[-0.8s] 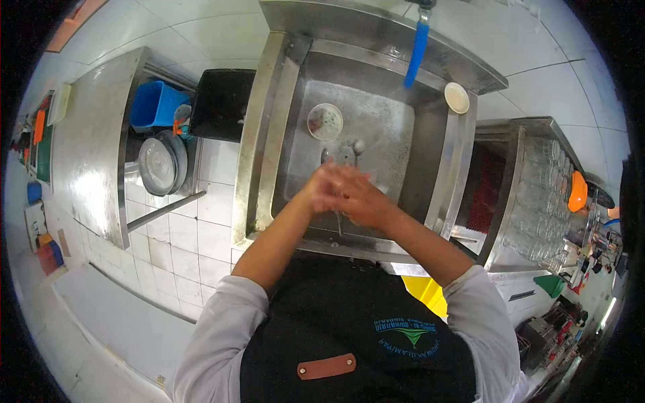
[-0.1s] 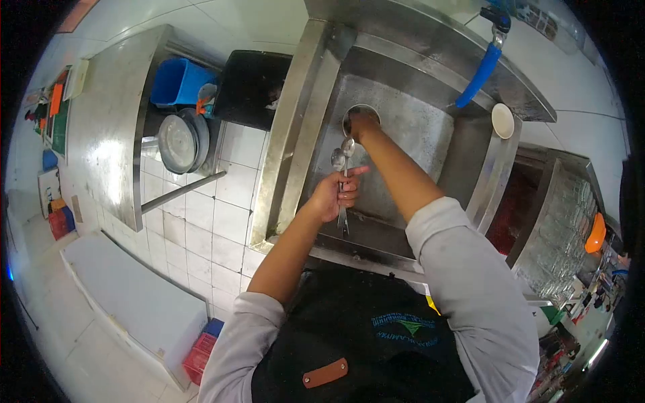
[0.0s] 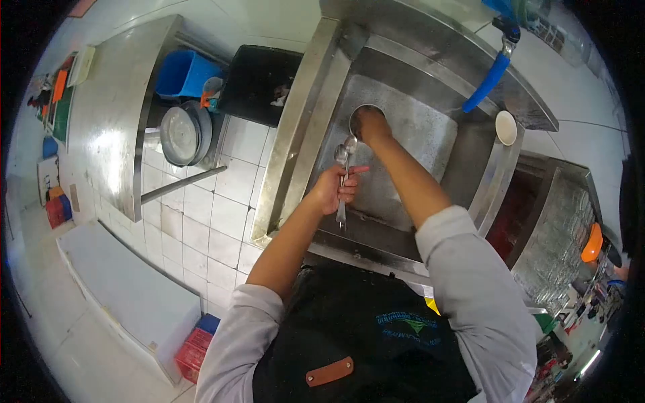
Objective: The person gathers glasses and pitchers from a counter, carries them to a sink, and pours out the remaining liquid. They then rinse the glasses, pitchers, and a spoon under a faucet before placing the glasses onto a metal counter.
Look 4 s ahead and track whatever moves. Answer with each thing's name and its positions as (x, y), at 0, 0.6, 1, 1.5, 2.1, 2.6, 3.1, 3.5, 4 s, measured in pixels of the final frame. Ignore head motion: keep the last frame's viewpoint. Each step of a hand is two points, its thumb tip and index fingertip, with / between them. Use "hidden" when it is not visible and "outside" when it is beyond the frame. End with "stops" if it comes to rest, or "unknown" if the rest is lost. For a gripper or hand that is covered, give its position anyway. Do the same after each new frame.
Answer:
bunch of metal spoons: (344, 179) (344, 183) (389, 154) (427, 143) (436, 150) (442, 143) (426, 128) (436, 141) (474, 279)
black faucet handle: (506, 27) (506, 27) (506, 27) (497, 46) (508, 36) (508, 36) (508, 36) (508, 36) (490, 43)
left hand: (348, 172)/(367, 169) (351, 176)/(366, 185) (404, 154)/(415, 158) (448, 129)/(455, 128) (476, 127)/(473, 114) (456, 122)/(452, 124) (444, 112)/(440, 106) (353, 169)/(341, 181) (492, 87)/(489, 63)
right hand: (361, 123)/(361, 113) (383, 122)/(383, 112) (506, 66)/(519, 45) (496, 37)/(499, 34) (507, 95)/(527, 76) (462, 133)/(447, 128) (435, 102)/(436, 98) (448, 112)/(447, 105) (475, 276)/(473, 267)

